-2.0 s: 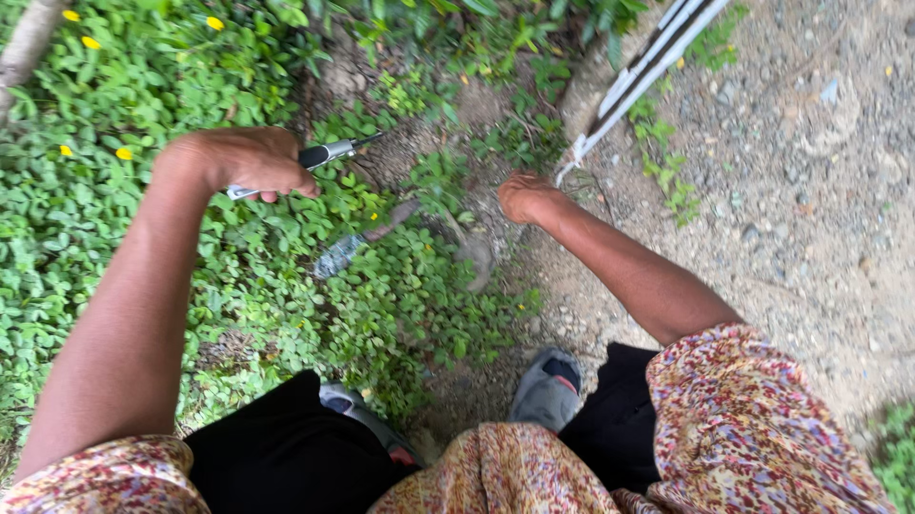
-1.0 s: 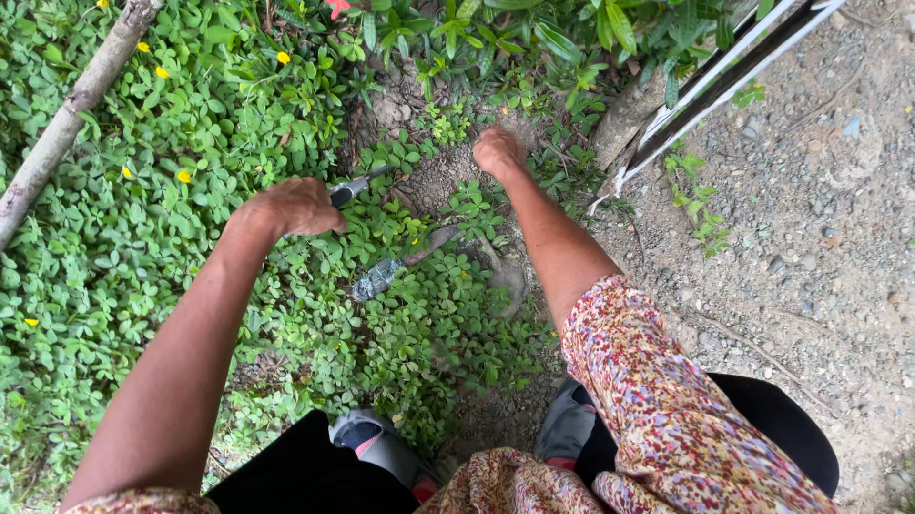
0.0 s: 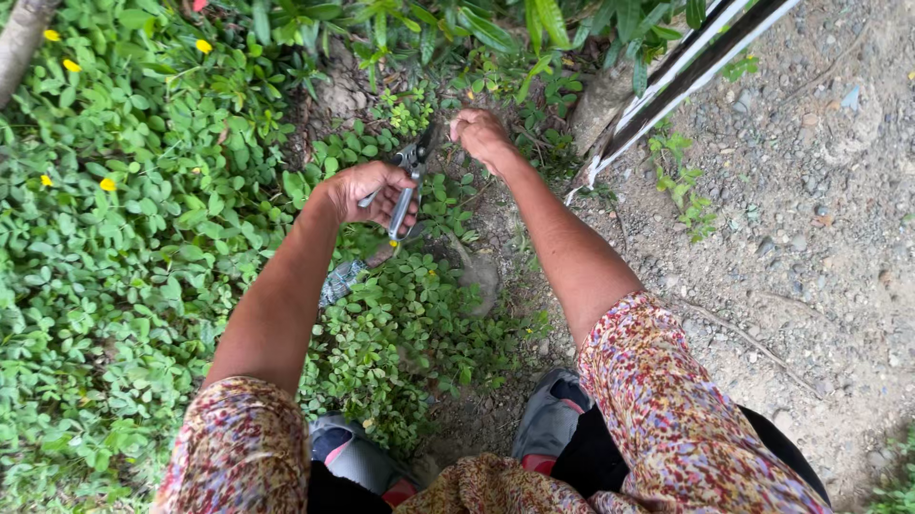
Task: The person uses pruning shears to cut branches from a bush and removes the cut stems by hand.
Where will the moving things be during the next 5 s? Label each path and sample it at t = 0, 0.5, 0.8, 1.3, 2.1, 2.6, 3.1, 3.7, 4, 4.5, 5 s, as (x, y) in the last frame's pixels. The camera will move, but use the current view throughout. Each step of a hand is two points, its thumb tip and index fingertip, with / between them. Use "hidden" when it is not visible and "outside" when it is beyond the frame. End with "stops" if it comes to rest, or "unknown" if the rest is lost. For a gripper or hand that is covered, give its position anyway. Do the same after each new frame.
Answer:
grey and black pruning shears: (407, 168) (418, 149) (400, 168) (370, 192) (476, 134) (454, 126) (484, 104) (453, 142) (499, 118) (503, 89) (503, 96)
left hand: (413, 182)/(414, 196) (432, 162)/(431, 169) (424, 180)/(420, 184) (372, 223)/(354, 231) (488, 174)/(479, 159) (466, 162)/(456, 151) (493, 137)/(486, 140) (470, 172)/(458, 176) (512, 149)/(508, 152) (520, 117)/(508, 120) (510, 126)/(489, 132)
right hand: (461, 128)/(453, 139) (454, 122)/(450, 132) (496, 143)/(499, 159) (540, 132)/(538, 149) (588, 40)/(595, 9) (563, 38)/(591, 4) (571, 57)/(578, 39) (563, 121)/(616, 43) (570, 32)/outside (581, 48)/(581, 21) (569, 68)/(579, 26)

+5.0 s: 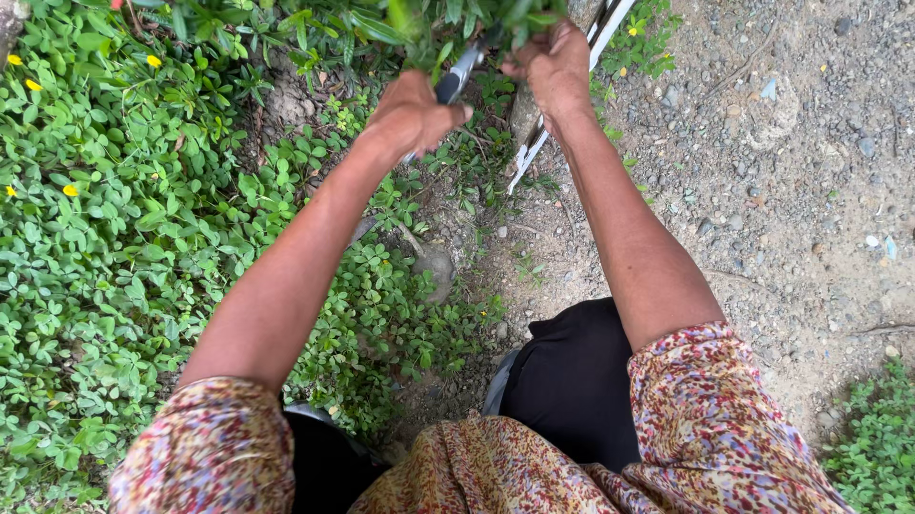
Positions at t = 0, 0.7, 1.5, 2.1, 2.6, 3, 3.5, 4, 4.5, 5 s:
grey and black pruning shears: (452, 84) (468, 83) (452, 100) (484, 78) (458, 89) (467, 57) (467, 58) (445, 116) (494, 42) (492, 56)
left hand: (460, 114)/(441, 120) (477, 125)/(471, 121) (469, 126)/(453, 132) (502, 119)/(491, 120) (468, 127)/(460, 131) (476, 98)/(468, 92) (485, 88)/(457, 90) (457, 159)/(448, 157) (511, 74)/(502, 86) (507, 86)/(481, 93)
right hand: (518, 57)/(527, 15) outside (510, 108)/(517, 63) outside outside (508, 1)/outside (508, 17)/(520, 1) outside outside (555, 0)/outside

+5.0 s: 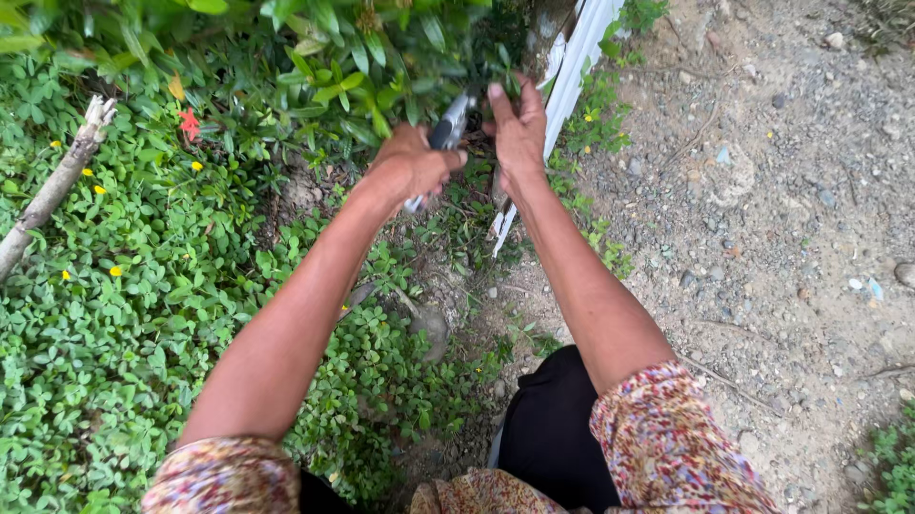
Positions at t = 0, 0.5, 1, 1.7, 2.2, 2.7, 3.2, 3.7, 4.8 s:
grey and black pruning shears: (445, 134) (408, 211) (491, 141) (409, 220) (390, 284) (433, 257) (519, 146) (515, 109) (506, 185)
left hand: (460, 157)/(440, 163) (409, 242)/(397, 238) (482, 190)/(479, 159) (406, 242)/(400, 239) (391, 304)/(404, 297) (436, 282)/(436, 270) (531, 157)/(528, 168) (521, 117)/(517, 131) (520, 214)/(513, 207)
right hand: (496, 86)/(507, 68) (492, 90)/(483, 76) outside unknown

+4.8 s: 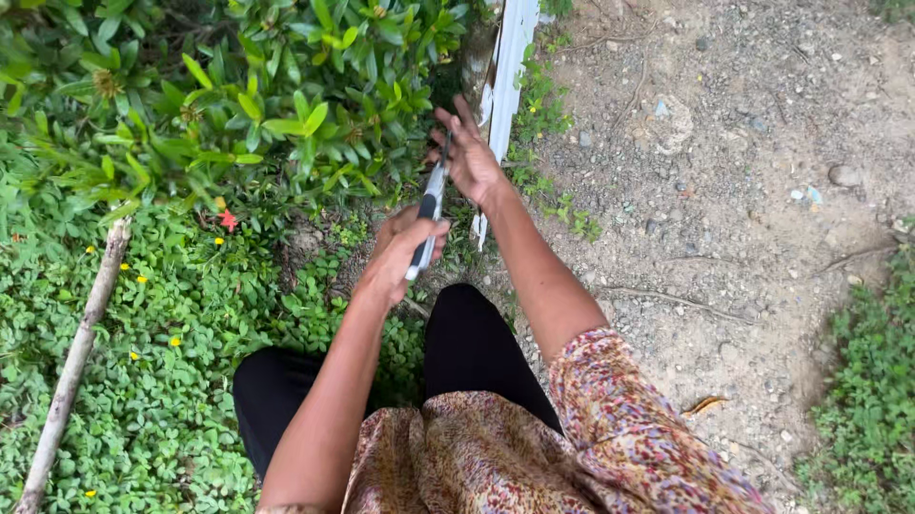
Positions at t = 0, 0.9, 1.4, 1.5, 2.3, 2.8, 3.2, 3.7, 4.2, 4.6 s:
grey and black pruning shears: (430, 204) (433, 138) (431, 147) stops
left hand: (446, 227)/(445, 220) (445, 148)/(444, 133) (444, 156)/(444, 154) (445, 155)/(445, 150) (442, 175)/(439, 145) (438, 169)/(441, 162) (435, 166)/(435, 161) (438, 154)/(443, 152) (446, 160)/(439, 155) (443, 167)/(435, 161)
right hand: (454, 118)/(458, 99) (530, 156)/(526, 158) (473, 71)/(493, 58) (472, 71)/(494, 59) (486, 72)/(496, 59) (493, 77)/(506, 61) (490, 86)/(498, 67) (485, 93)/(497, 79) (497, 67)/(499, 70) (509, 34)/(504, 52)

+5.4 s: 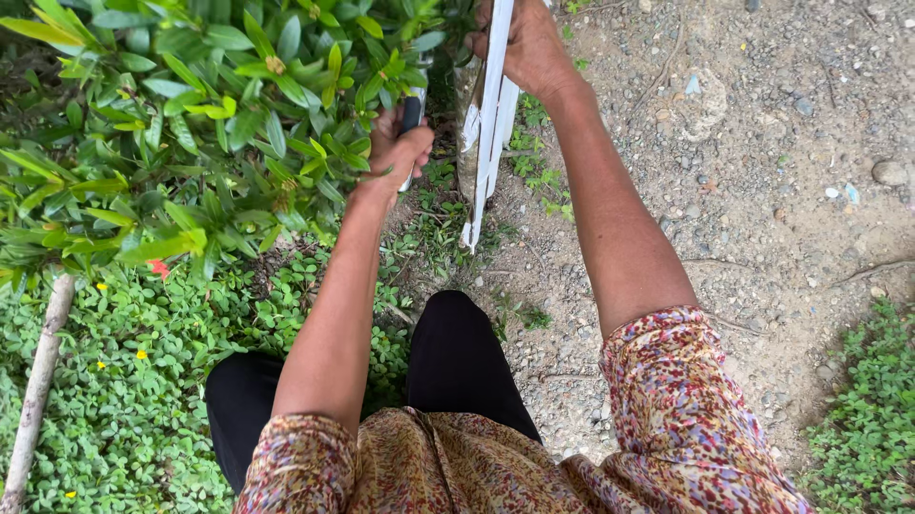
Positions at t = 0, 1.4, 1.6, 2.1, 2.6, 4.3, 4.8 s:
grey and black pruning shears: (412, 116) (427, 103) (433, 89) (447, 153) (465, 47) (452, 103) (467, 36)
left hand: (430, 133)/(425, 126) (439, 123)/(447, 114) (452, 115)/(450, 113) (466, 190)/(466, 173) (482, 66)/(488, 87) (453, 141)/(458, 126) (487, 79)/(483, 80)
right hand: (471, 47)/(485, 29) outside outside outside outside unknown

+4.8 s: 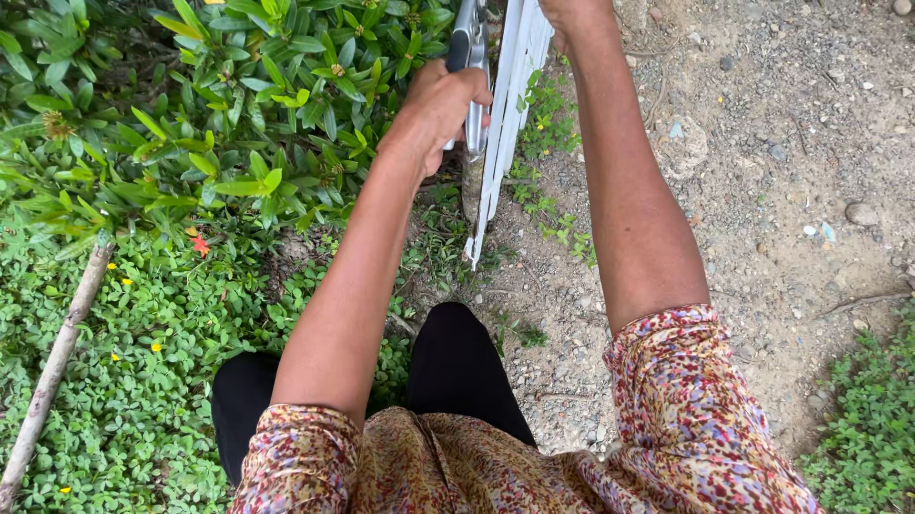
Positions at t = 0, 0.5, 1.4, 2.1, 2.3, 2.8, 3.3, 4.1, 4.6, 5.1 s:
grey and black pruning shears: (466, 54) (432, 192) (284, 328) (403, 253) (433, 209) hidden hidden hidden hidden (395, 252)
left hand: (484, 94)/(480, 94) (443, 230)/(443, 216) (299, 360)/(308, 334) (419, 269)/(416, 268) (444, 227)/(436, 222) (378, 238)/(367, 236) (386, 277)/(376, 274) (366, 309)/(355, 310) (411, 239)/(404, 240) (406, 238)/(407, 234)

